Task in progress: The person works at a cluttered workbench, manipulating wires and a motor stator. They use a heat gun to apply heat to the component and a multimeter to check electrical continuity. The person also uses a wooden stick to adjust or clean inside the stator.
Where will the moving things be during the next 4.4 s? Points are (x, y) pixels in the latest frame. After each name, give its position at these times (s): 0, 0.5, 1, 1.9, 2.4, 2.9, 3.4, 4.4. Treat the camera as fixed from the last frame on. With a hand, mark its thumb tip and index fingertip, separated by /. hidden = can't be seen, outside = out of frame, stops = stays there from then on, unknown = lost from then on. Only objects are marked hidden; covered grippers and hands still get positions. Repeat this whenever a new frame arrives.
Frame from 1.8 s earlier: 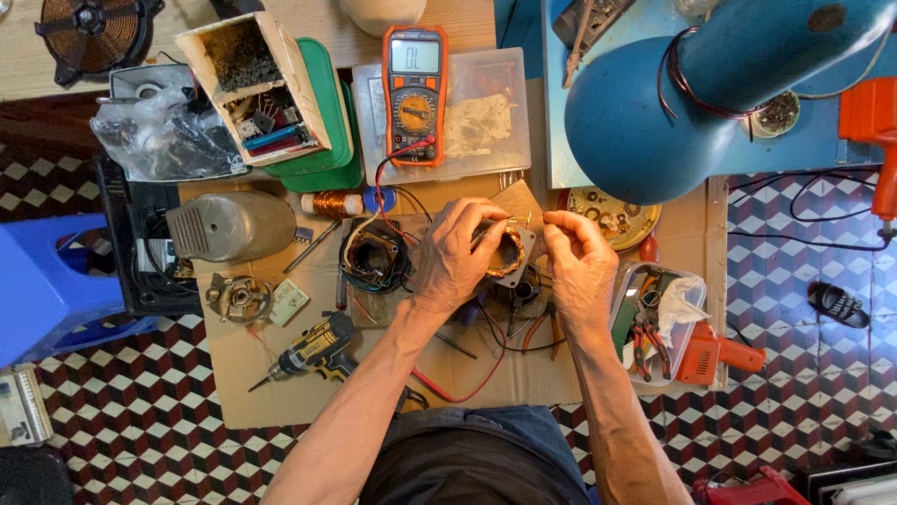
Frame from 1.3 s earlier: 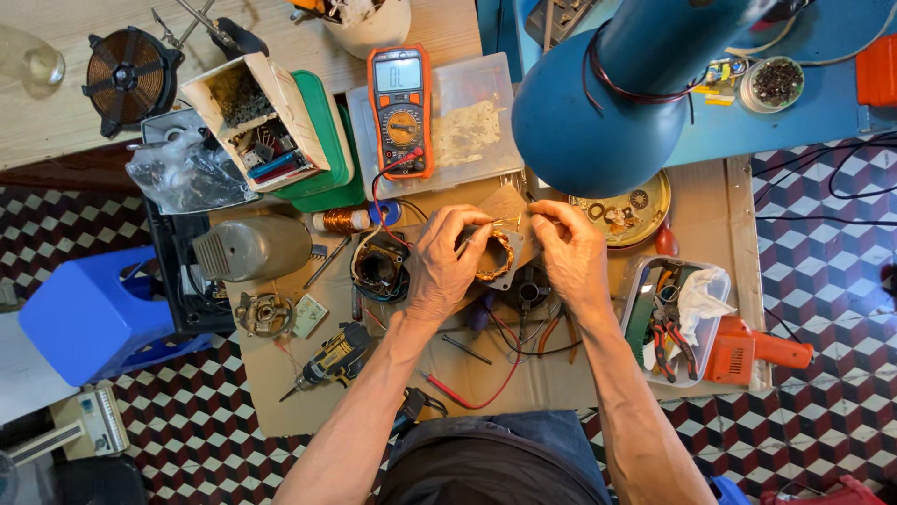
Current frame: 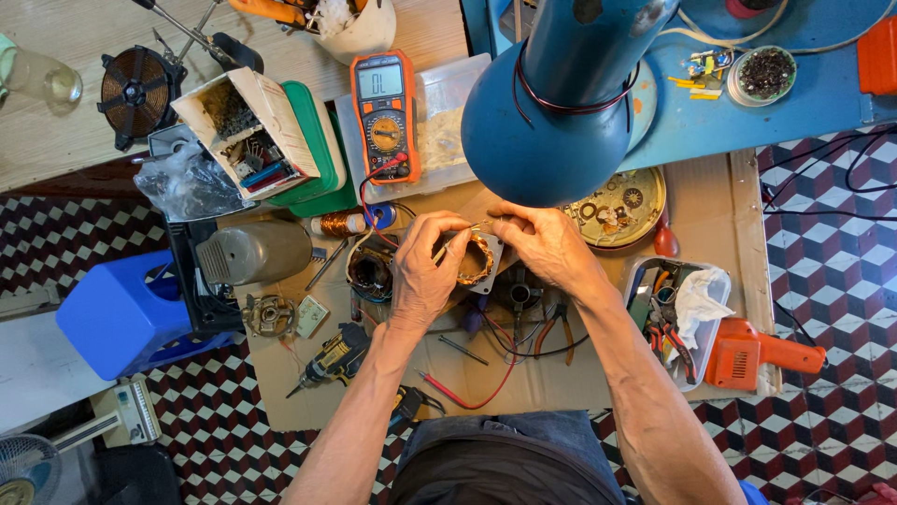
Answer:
left hand: (466, 234)/(458, 226) (465, 237)/(458, 229) (465, 235)/(458, 228) (467, 237)/(462, 229) (467, 240)/(461, 231) (475, 250)/(459, 224) (468, 256)/(450, 224) (477, 250)/(468, 228)
right hand: (498, 225)/(496, 211) (492, 215)/(500, 216) (511, 219)/(506, 220) (517, 263)/(520, 236) (523, 259)/(527, 248) (515, 241)/(512, 221) (503, 212)/(505, 211) (504, 230)/(505, 229)

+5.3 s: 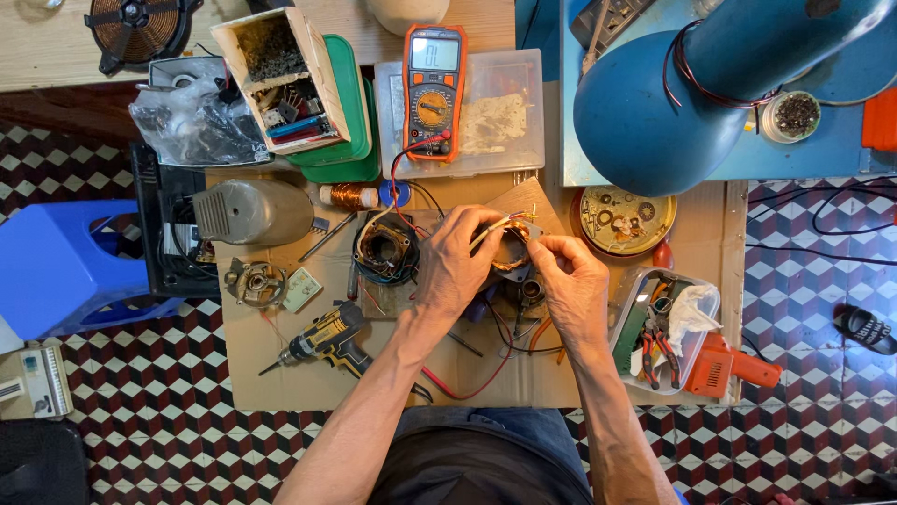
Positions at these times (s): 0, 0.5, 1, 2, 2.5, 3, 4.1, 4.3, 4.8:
left hand: (500, 230)/(494, 218) (500, 229)/(494, 213) (498, 231)/(491, 202) (498, 230)/(489, 200) (499, 229)/(490, 199) (511, 229)/(496, 195) (543, 272)/(541, 255) (532, 259)/(530, 247) (529, 239)/(529, 224)
right hand: (533, 247)/(533, 246) (533, 249)/(532, 247) (529, 251)/(532, 252) (534, 247)/(535, 247) (546, 236)/(543, 238) stops

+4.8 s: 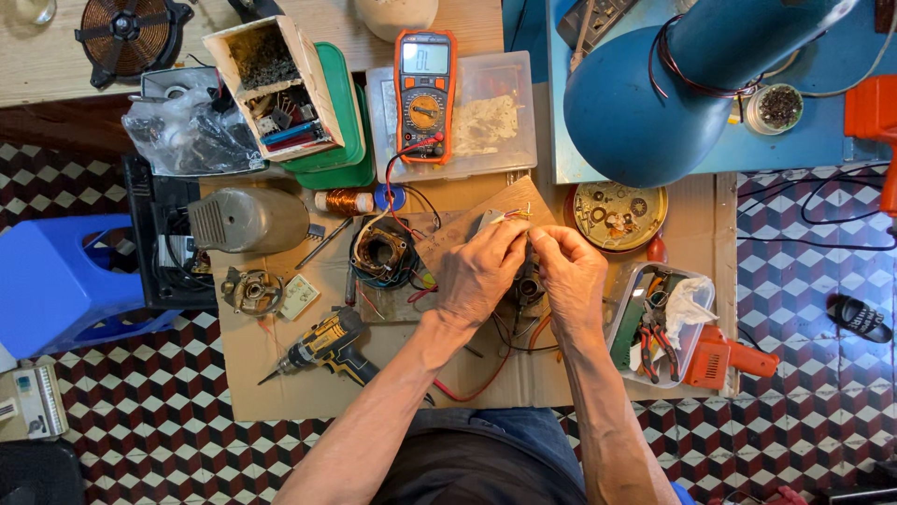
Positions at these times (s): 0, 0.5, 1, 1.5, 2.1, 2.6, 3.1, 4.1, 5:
black multimeter test lead: hidden hidden hidden (560, 305) (560, 305) (570, 284) (570, 281) (563, 254) (563, 253)
left hand: (521, 239)/(521, 224) (520, 239)/(520, 228) (517, 238)/(518, 229) (519, 237)/(518, 228) (520, 238)/(518, 229) (519, 234)/(517, 228) (519, 234)/(516, 227) (521, 265)/(525, 251) (529, 265)/(533, 246)
right hand: (538, 233)/(533, 234) (538, 231)/(533, 234) (543, 230)/(538, 233) (564, 240)/(562, 237) (543, 233)/(549, 223) (551, 228)/(547, 218) (555, 236)/(554, 238) (550, 260)/(541, 254) (559, 257)/(552, 255)

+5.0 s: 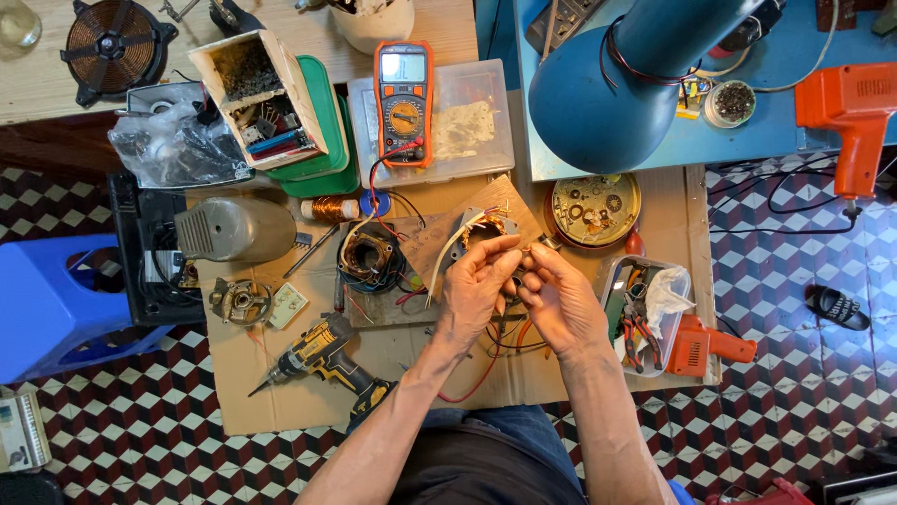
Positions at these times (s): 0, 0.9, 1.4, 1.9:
black multimeter test lead: (547, 245) (540, 264) (539, 263) (532, 262)
left hand: (514, 258)/(518, 241) (517, 234)/(527, 230) (524, 238)/(530, 234) (525, 235)/(533, 236)

